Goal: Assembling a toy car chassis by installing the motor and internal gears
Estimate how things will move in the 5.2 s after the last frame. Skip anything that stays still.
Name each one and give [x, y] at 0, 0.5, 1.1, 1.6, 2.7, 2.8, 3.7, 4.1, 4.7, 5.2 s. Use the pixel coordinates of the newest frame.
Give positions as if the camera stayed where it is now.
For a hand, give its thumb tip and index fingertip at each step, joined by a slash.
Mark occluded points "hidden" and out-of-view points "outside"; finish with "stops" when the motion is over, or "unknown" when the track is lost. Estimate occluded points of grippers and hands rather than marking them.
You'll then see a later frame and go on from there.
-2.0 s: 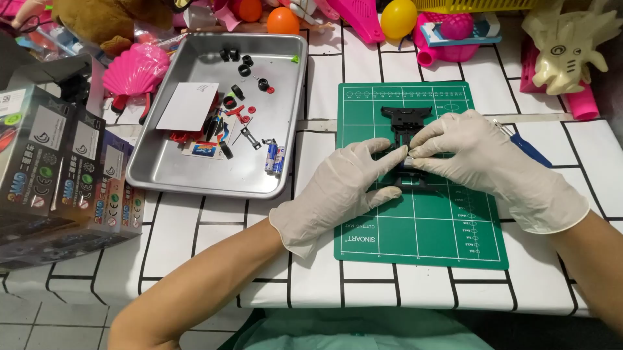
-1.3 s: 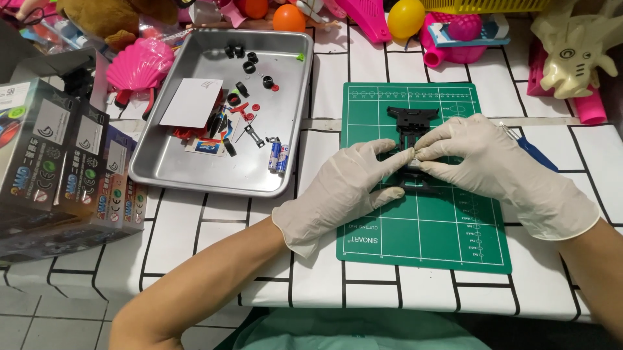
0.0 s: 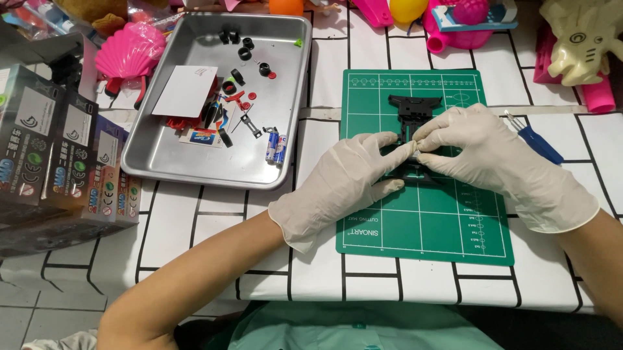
right hand: [417, 158]/[417, 155] [427, 150]/[419, 137] [414, 156]/[413, 151] [420, 158]/[417, 149] [420, 157]/[417, 143] [420, 158]/[416, 147] [425, 146]/[421, 141] [429, 135]/[424, 130] stops

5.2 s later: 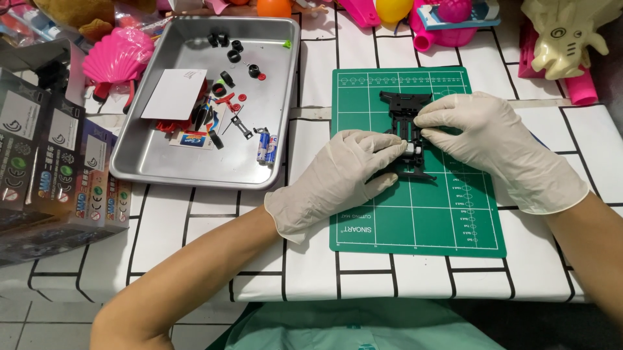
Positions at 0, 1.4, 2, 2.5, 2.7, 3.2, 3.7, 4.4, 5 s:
left hand: [394, 176]/[407, 144] [394, 175]/[407, 147] [395, 176]/[411, 148] [398, 177]/[415, 148] [397, 179]/[408, 142] [400, 174]/[404, 139] [400, 173]/[404, 133] [387, 145]/[372, 138] [222, 81]/[231, 78]

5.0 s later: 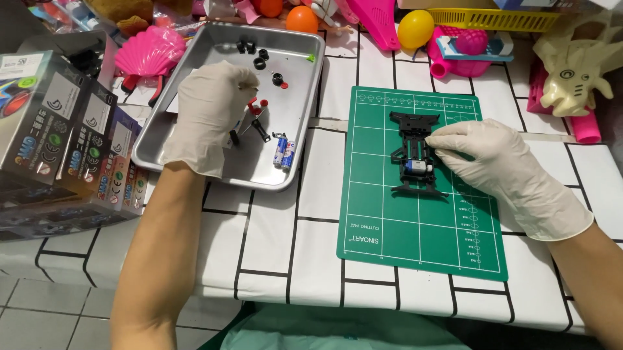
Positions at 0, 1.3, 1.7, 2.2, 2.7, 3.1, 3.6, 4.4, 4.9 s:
thin metal axle: [246, 130] [246, 130] [246, 130] [281, 131] [329, 133] [383, 134] [431, 153] [434, 150] [416, 157]
small black toy wheel: [277, 79] [277, 79] [277, 79] [277, 79] [277, 79] [277, 79] [277, 79] [299, 65] [397, 154]
left hand: [247, 86]/[255, 84] [220, 90]/[240, 74] [231, 103]/[235, 91] [240, 117]/[243, 120] [231, 78]/[226, 76] [373, 124]/[378, 104] [380, 126]/[383, 110] [301, 72]/[312, 64] [404, 164]/[405, 137]
right hand: [438, 149]/[429, 144] [440, 150]/[428, 145] [439, 151]/[427, 145] [440, 150]/[429, 146] [439, 147]/[431, 140] [427, 166]/[424, 134] [433, 152]/[431, 145] [445, 144]/[433, 142] [425, 158]/[420, 165]

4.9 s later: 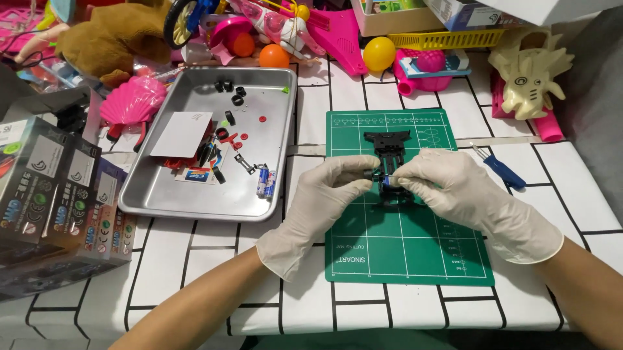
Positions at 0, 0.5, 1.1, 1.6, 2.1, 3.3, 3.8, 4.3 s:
small black toy wheel: [371, 175] [375, 186] [377, 188] [378, 194] [379, 195] [376, 196] [379, 199] hidden
left hand: [378, 184]/[376, 159] [383, 195]/[382, 171] [382, 198]/[381, 173] [383, 199]/[389, 176] [382, 198]/[387, 178] [380, 206]/[380, 186] [379, 213]/[381, 188] [384, 216]/[394, 213]
right hand: [397, 176]/[393, 183] [393, 187]/[392, 193] [394, 191]/[390, 197] [399, 193]/[380, 198] [395, 196]/[379, 201] [395, 193]/[385, 189] [395, 201]/[387, 199] [392, 209]/[382, 225]

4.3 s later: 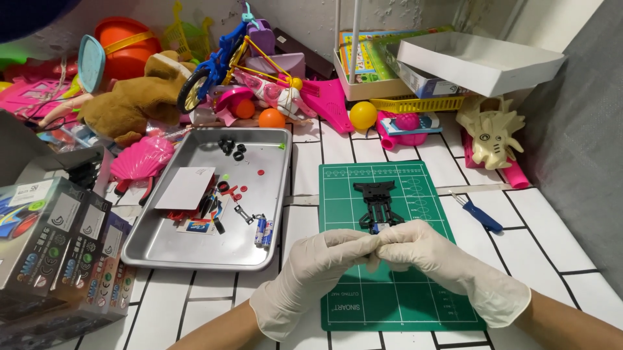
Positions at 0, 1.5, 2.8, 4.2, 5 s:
small black toy wheel: hidden hidden [368, 247] [380, 223] [382, 222]
small black toy wheel: [223, 187] [223, 187] [223, 187] hidden [249, 176]
left hand: [370, 259]/[379, 256] [378, 259]/[382, 284] [368, 258]/[369, 234] [225, 177]/[231, 172] [253, 173]/[254, 169]
right hand: [378, 252]/[370, 268] [378, 274]/[360, 279] [376, 254]/[373, 253] [389, 218]/[386, 218] [389, 218]/[387, 214]

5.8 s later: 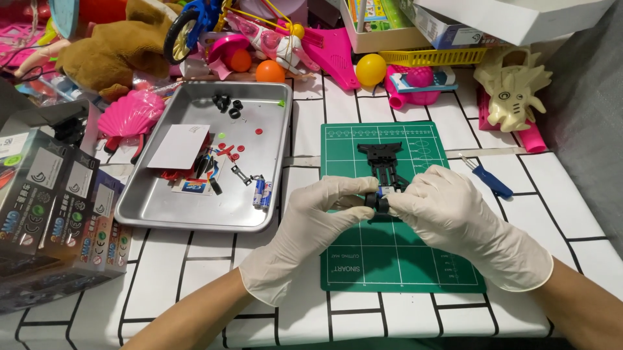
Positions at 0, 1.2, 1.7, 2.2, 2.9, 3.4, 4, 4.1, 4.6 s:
small black toy wheel: [383, 204] [378, 211] [376, 210] [375, 213] [375, 218] stops
small black toy wheel: [371, 199] [363, 209] hidden hidden hidden hidden hidden hidden hidden
left hand: [374, 210]/[375, 178] [378, 216]/[380, 193] [380, 219]/[377, 194] [379, 223]/[377, 196] [382, 227]/[383, 209] [390, 227]/[393, 199] [381, 224]/[376, 194] [385, 226]/[381, 197] [381, 229]/[376, 202]
right hand: [391, 197]/[385, 201] [390, 202]/[384, 213] [384, 203]/[379, 210] [383, 207]/[376, 211] [383, 212]/[384, 222] [386, 208]/[379, 217] [384, 204]/[373, 210] [384, 206]/[373, 214] [385, 206]/[375, 217]

